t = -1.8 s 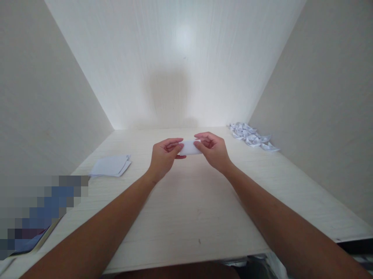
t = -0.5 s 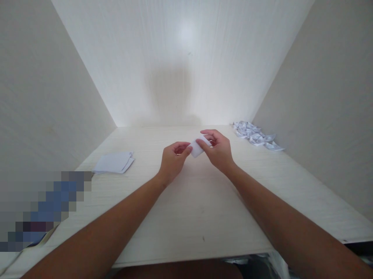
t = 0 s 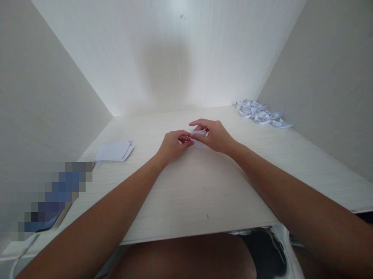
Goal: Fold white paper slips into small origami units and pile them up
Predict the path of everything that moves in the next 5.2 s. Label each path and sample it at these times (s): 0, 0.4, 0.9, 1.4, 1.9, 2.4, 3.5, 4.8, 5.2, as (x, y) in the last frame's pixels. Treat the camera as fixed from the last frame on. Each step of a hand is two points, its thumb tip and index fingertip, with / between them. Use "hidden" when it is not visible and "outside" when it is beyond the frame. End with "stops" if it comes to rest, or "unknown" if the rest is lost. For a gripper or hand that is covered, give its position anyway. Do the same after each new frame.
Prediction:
left hand: (193, 143)/(194, 139) (194, 143)/(193, 139) (192, 144)/(194, 140) (192, 137)/(192, 130) (191, 130)/(188, 125) (189, 126)/(185, 124) (191, 127)/(188, 123) (193, 123)/(186, 116) (193, 124)/(187, 119)
right hand: (193, 134)/(188, 127) (192, 135)/(188, 128) (192, 137)/(189, 130) (194, 131)/(194, 124) (193, 129)/(195, 125) (193, 127)/(196, 124) (192, 131)/(193, 133) (190, 125)/(193, 131) (190, 124)/(194, 131)

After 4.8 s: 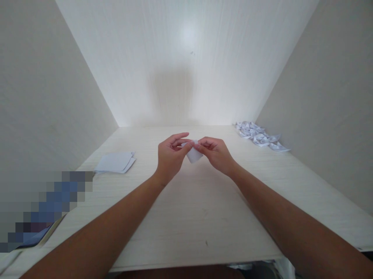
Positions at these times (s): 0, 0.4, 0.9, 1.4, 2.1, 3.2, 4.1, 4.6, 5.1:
left hand: (196, 142)/(189, 134) (196, 143)/(190, 138) (196, 145)/(190, 139) (195, 143)/(190, 139) (193, 144)/(190, 140) (194, 148)/(190, 141) (197, 148)/(191, 141) (195, 151)/(192, 142) (194, 153)/(193, 145)
right hand: (193, 144)/(195, 149) (193, 143)/(196, 149) (194, 144)/(196, 147) (196, 141)/(198, 146) (197, 142)/(199, 147) (198, 141)/(201, 147) (198, 141)/(199, 145) stops

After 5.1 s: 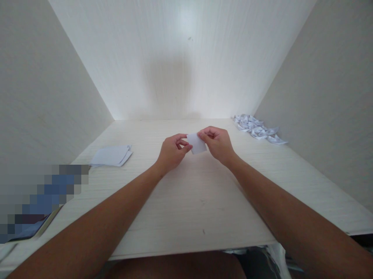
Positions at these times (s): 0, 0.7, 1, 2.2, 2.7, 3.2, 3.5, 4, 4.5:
white paper slip: (196, 143) (202, 135) (203, 134) (198, 140) (201, 151) (202, 155) (203, 156) (203, 157) (204, 159)
left hand: (192, 145)/(191, 138) (193, 155)/(195, 145) (195, 146)/(194, 147) (194, 145)/(191, 151) (190, 154)/(193, 144) (193, 157)/(194, 148) (197, 157)/(195, 152) (198, 160)/(195, 152) (207, 170)/(197, 168)
right hand: (198, 132)/(199, 136) (206, 126)/(207, 130) (207, 125)/(209, 129) (201, 130)/(202, 135) (202, 143)/(202, 145) (205, 146)/(204, 148) (201, 146)/(203, 148) (197, 147)/(202, 149) (197, 147)/(202, 148)

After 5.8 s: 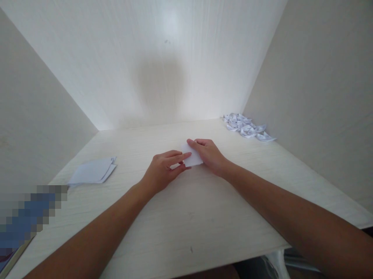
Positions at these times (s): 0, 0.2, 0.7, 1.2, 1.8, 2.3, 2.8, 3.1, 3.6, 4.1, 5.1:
white paper slip: (192, 157) (189, 152) (187, 152) (185, 148) (184, 152) (183, 148) (176, 142) (177, 143) (179, 144) (180, 146) (180, 148)
left hand: (187, 163)/(192, 155) (186, 160)/(188, 153) (183, 158)/(185, 150) (181, 155)/(182, 153) (180, 156)/(186, 154) (183, 157)/(185, 151) (177, 147)/(179, 147) (177, 148)/(178, 148) (176, 144)/(173, 136) (178, 145)/(173, 138) (179, 145)/(174, 139)
right hand: (186, 139)/(193, 150) (186, 138)/(192, 149) (185, 141)/(190, 150) (186, 140)/(190, 149) (184, 141)/(187, 149) (185, 148)/(191, 139) (181, 148)/(183, 148) (180, 147)/(185, 151) (180, 147)/(187, 147) (181, 145)/(183, 134) (181, 146)/(183, 140)

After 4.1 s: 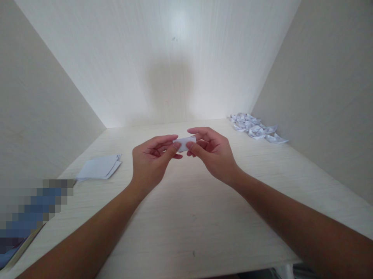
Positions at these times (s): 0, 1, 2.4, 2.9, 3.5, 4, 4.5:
white paper slip: (184, 144) (184, 146) (186, 150) (186, 153) (187, 155) (189, 149) (187, 147)
left hand: (182, 143)/(177, 136) (184, 144)/(178, 138) (183, 147)/(184, 144) (185, 147)/(185, 149) (186, 149)/(185, 151) (188, 150)/(184, 147) (185, 148)/(182, 149)
right hand: (185, 144)/(188, 133) (185, 144)/(187, 139) (187, 144)/(188, 148) (189, 147)/(191, 152) (187, 149)/(187, 154) (189, 141)/(190, 147) (191, 142)/(190, 147)

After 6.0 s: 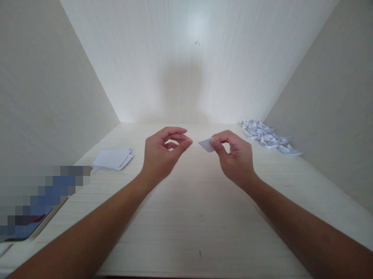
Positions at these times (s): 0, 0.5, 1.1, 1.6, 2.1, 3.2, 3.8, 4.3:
white paper slip: (207, 145) (202, 151) (202, 153) stops
left hand: (194, 141)/(187, 131) (195, 146)/(192, 140) (195, 149)/(193, 134) (196, 151)/(192, 141) (197, 152)/(192, 145) (201, 159)/(197, 150) (201, 162)/(198, 147) (202, 163)/(196, 148)
right hand: (211, 139)/(211, 145) (205, 145)/(205, 151) (202, 146)/(202, 151) (200, 148)/(202, 154) (200, 149)/(201, 154) (201, 148)/(202, 153) stops

